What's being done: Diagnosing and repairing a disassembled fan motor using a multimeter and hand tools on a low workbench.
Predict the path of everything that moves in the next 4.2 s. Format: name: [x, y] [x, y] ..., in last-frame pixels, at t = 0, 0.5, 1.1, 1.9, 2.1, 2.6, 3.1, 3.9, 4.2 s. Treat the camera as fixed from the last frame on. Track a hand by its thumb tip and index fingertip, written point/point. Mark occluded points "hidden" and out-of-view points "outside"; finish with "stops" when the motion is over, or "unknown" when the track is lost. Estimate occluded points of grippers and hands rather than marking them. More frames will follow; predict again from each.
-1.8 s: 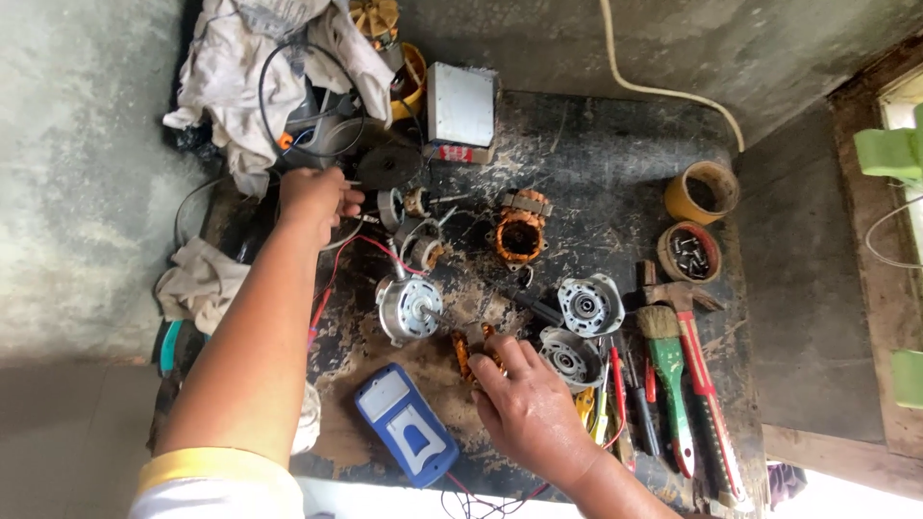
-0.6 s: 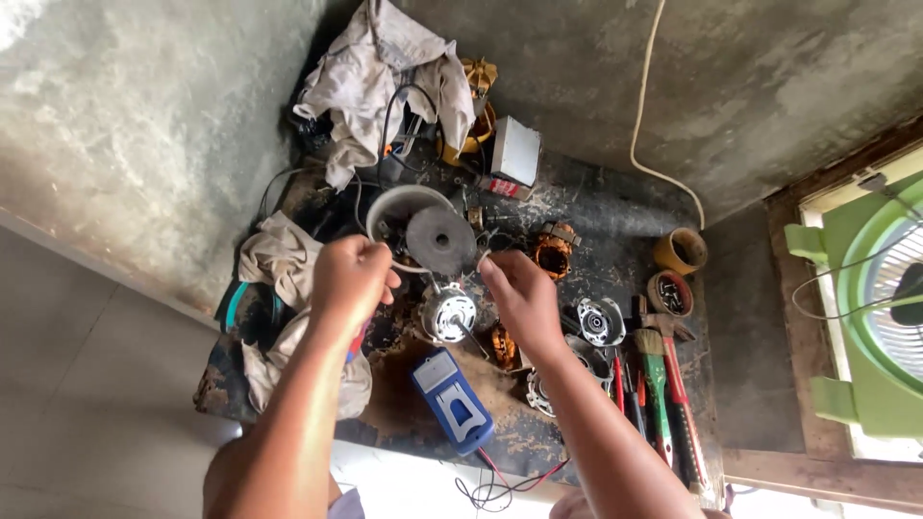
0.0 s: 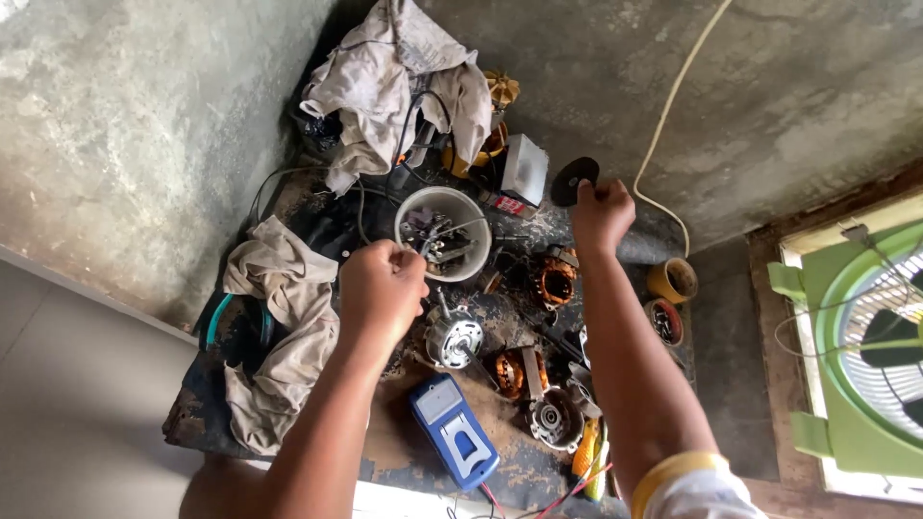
round translucent plastic tub of small parts: [443, 234] [448, 233] [465, 253] [543, 457] [550, 448] [577, 400] [561, 385] [549, 362] [534, 380]
dark abrasive cutting disc: [575, 182] [566, 163] [545, 176] hidden hidden hidden hidden hidden hidden
thin bent metal wire pick: [460, 228] [466, 224] [487, 250] [556, 467] [561, 458] [594, 408] [583, 396] [561, 364] [535, 389]
left hand: [413, 260]/[420, 269] [419, 256]/[427, 274] [433, 279]/[435, 298] [501, 449]/[483, 467] [514, 444]/[493, 461] [542, 397]/[531, 415] [526, 383]/[522, 400] [513, 367]/[505, 382] [499, 391]/[494, 394]
right hand: [588, 185]/[592, 194] [569, 165]/[575, 169] [551, 184]/[564, 182] [618, 380]/[620, 378] [607, 385]/[607, 377] [608, 384]/[607, 370] [635, 380]/[634, 370] [573, 395]/[585, 377] [552, 409]/[555, 398]

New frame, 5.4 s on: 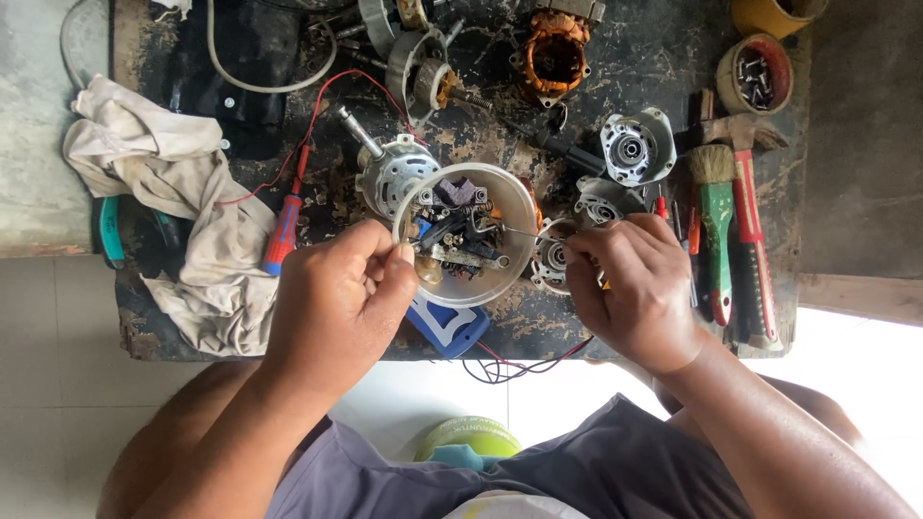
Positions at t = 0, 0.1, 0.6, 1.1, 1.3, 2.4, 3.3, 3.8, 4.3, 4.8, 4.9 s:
round translucent plastic tub of small parts: [466, 235] [465, 233] [473, 242] [479, 248] [481, 249] [486, 263] stops
thin bent metal wire pick: [534, 235] [549, 236] [619, 237] [654, 274] [618, 302] [503, 273] [481, 281] [486, 300] [483, 308] [496, 275] [498, 268]
left hand: [405, 258]/[397, 278] [405, 258]/[396, 279] [416, 266]/[404, 286] [419, 269]/[409, 290] [422, 268]/[407, 290] [429, 278]/[413, 296] [429, 277]/[411, 296] [427, 273]/[408, 299] [428, 272]/[411, 293] stops
right hand: [580, 246]/[575, 246] [594, 248]/[593, 246] [608, 229]/[600, 206] [596, 268]/[607, 256] [571, 277]/[579, 271] [515, 274]/[512, 269] [499, 298]/[497, 293] [505, 310]/[502, 306] [501, 316]/[495, 310] [496, 282]/[492, 275] [505, 271]/[503, 264]

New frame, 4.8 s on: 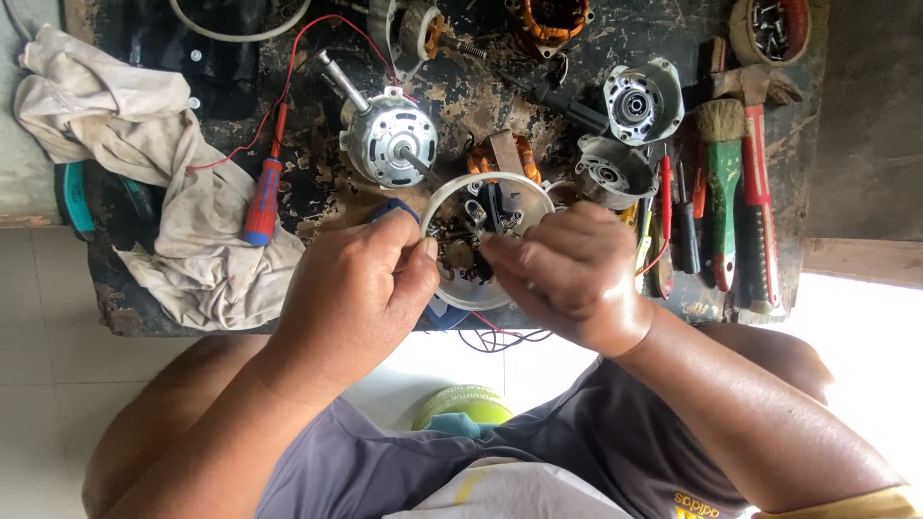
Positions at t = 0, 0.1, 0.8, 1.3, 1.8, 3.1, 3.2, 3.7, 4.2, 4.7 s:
right hand: [495, 254]/[491, 247] [505, 242]/[502, 234] [484, 266]/[478, 256] [482, 272]/[470, 259] [487, 270]/[481, 259] [489, 251]/[487, 241] [487, 253]/[487, 242] [498, 243]/[496, 238] stops

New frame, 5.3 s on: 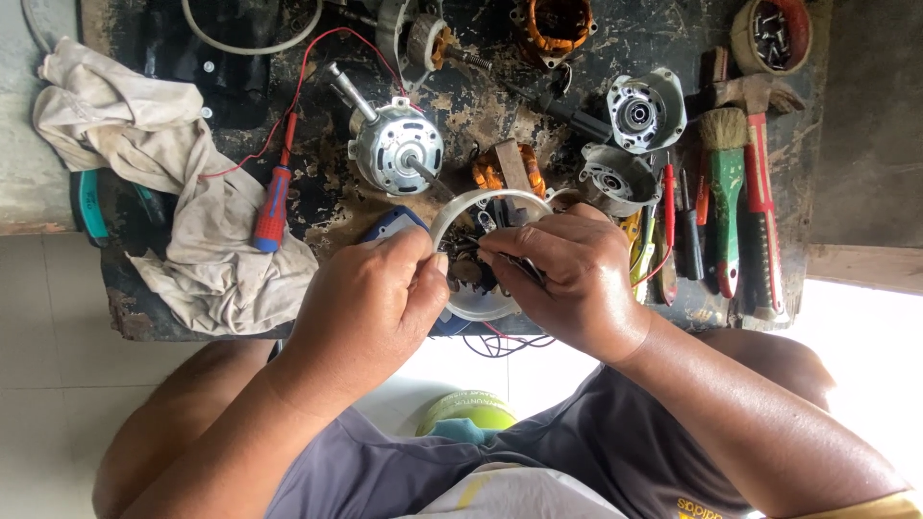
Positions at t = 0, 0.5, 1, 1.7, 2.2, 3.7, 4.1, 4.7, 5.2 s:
round translucent plastic tub of small parts: [489, 252] [490, 251] [491, 252] [490, 256] [491, 258] [497, 250] [501, 250] [501, 261] [489, 276]
thin bent metal wire pick: hidden [470, 251] [474, 260] [518, 281] [520, 282] [499, 321] [498, 322] [498, 322] [535, 330]
left hand: [437, 263]/[421, 286] [437, 266]/[421, 285] [437, 265]/[424, 285] [435, 266]/[422, 284] [436, 268]/[421, 288] [446, 273]/[430, 290] [456, 275]/[438, 290] [448, 272]/[432, 290] [438, 270]/[432, 299]
right hand: [491, 257]/[487, 248] [483, 267]/[484, 257] [489, 271]/[487, 266] [499, 278]/[497, 272] [494, 280]/[489, 269] [480, 287]/[472, 278] [488, 284]/[493, 286] [476, 283]/[478, 278] [490, 284]/[490, 283]

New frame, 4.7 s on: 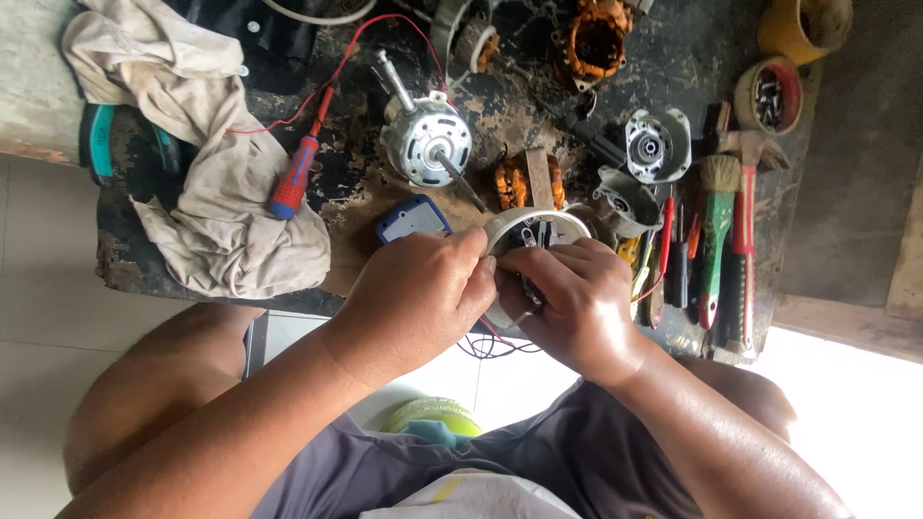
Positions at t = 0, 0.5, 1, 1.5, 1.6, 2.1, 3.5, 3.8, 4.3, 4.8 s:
round translucent plastic tub of small parts: [534, 259] [525, 270] [518, 280] [334, 167] [277, 164] [328, 116] [312, 146] [339, 215] [571, 359] [572, 328]
thin bent metal wire pick: [522, 317] [564, 325] [551, 340] [642, 336] [591, 331] [425, 279] [428, 248] [498, 319] [677, 440] [642, 436]
left hand: [481, 263]/[463, 278] [478, 258]/[462, 287] [467, 276]/[447, 293] [257, 205]/[272, 240] [212, 199]/[225, 242] [282, 148]/[297, 173] [268, 162]/[286, 176] [283, 227]/[275, 255] [520, 341]/[495, 360] [523, 299]/[508, 320]
right hand: [503, 278]/[510, 272] [526, 278]/[527, 277] [520, 293]/[515, 287] [574, 267]/[586, 264] [539, 278]/[538, 271] [409, 236]/[396, 233] [411, 211]/[400, 201] [469, 268]/[461, 266] [631, 383]/[639, 378] [610, 381]/[618, 377]

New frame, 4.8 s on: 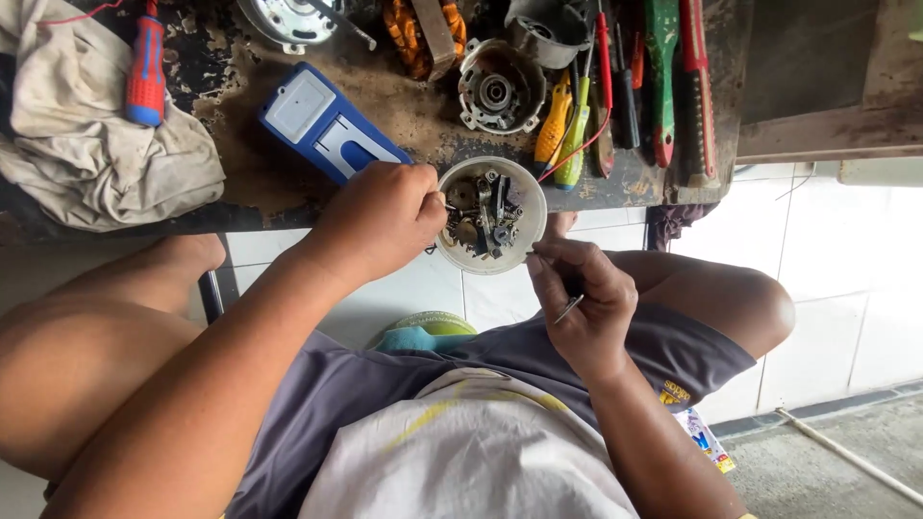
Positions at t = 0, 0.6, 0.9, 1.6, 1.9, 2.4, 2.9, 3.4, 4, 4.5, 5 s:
round translucent plastic tub of small parts: [489, 215] [405, 197] [442, 182] [450, 188] [448, 185] [427, 177] stops
thin bent metal wire pick: [568, 307] [478, 297] [517, 276] [523, 260] [508, 266] [495, 250] [525, 247] [403, 201] hidden hidden hidden
left hand: [430, 192]/[420, 220] [341, 188]/[325, 216] [383, 186]/[373, 214] [394, 150]/[391, 176] [401, 149]/[391, 171] [380, 165]/[365, 169] [375, 167]/[365, 170] [374, 169]/[366, 170] [375, 170]/[365, 167] [373, 174]/[367, 172] [368, 172]/[358, 173]
right hand: [530, 258]/[536, 251] [444, 255]/[445, 246] [478, 233]/[479, 223] [473, 219]/[482, 207] [474, 224]/[476, 216] [457, 221]/[459, 213] [489, 228]/[464, 221] [420, 216]/[417, 206] [425, 199]/[415, 184] [438, 207]/[429, 193] [420, 211]/[414, 203]

